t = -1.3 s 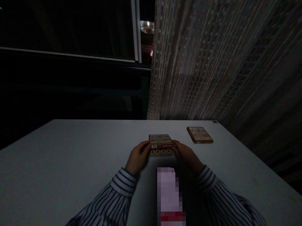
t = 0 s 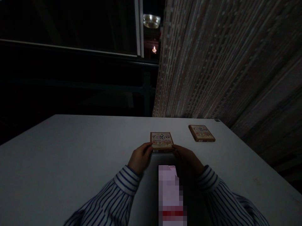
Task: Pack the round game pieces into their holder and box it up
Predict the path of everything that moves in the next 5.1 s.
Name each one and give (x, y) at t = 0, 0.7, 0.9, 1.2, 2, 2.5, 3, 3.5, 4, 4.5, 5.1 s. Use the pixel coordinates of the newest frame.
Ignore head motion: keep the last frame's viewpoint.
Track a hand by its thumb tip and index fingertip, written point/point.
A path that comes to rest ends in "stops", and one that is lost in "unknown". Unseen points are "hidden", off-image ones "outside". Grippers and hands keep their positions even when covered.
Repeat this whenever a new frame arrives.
left hand: (152, 147)/(154, 144) (153, 149)/(156, 146) (153, 150)/(156, 146) (153, 151)/(156, 147) (153, 151)/(157, 146) (155, 145)/(153, 138) (159, 142)/(158, 134) (158, 142)/(157, 135) (160, 141)/(160, 134) (158, 140)/(156, 133) (154, 140)/(153, 134)
right hand: (176, 153)/(170, 145) (176, 155)/(171, 149) (176, 155)/(171, 150) (176, 155)/(171, 150) (175, 155)/(170, 152) (171, 149)/(169, 142) (170, 147)/(167, 142) (162, 141)/(160, 134) (162, 141)/(161, 133) (165, 141)/(165, 134) (169, 145)/(168, 138)

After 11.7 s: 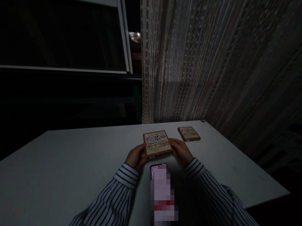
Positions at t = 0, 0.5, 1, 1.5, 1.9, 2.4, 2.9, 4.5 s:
square tan Chinese chess box: (157, 144) (159, 144) (163, 147) (168, 148) (174, 147) (182, 147) (189, 149) (202, 152)
right hand: (168, 141)/(167, 140) (171, 142)/(169, 141) (174, 144)/(173, 142) (179, 145)/(177, 143) (185, 145)/(183, 142) (192, 144)/(191, 142) (200, 147)/(197, 145) (210, 152)/(209, 151)

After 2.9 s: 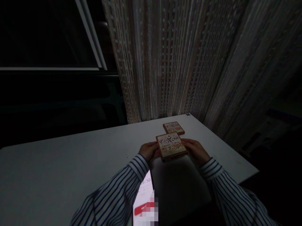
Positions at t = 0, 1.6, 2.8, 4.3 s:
square tan Chinese chess box: (171, 146) (185, 147) (182, 147) (181, 146)
left hand: (161, 145)/(161, 143) (177, 146)/(177, 145) (185, 161)/(179, 148) (180, 160)/(177, 147)
right hand: (181, 143)/(179, 140) (193, 145)/(192, 144) (192, 146)/(190, 142) (190, 155)/(187, 144)

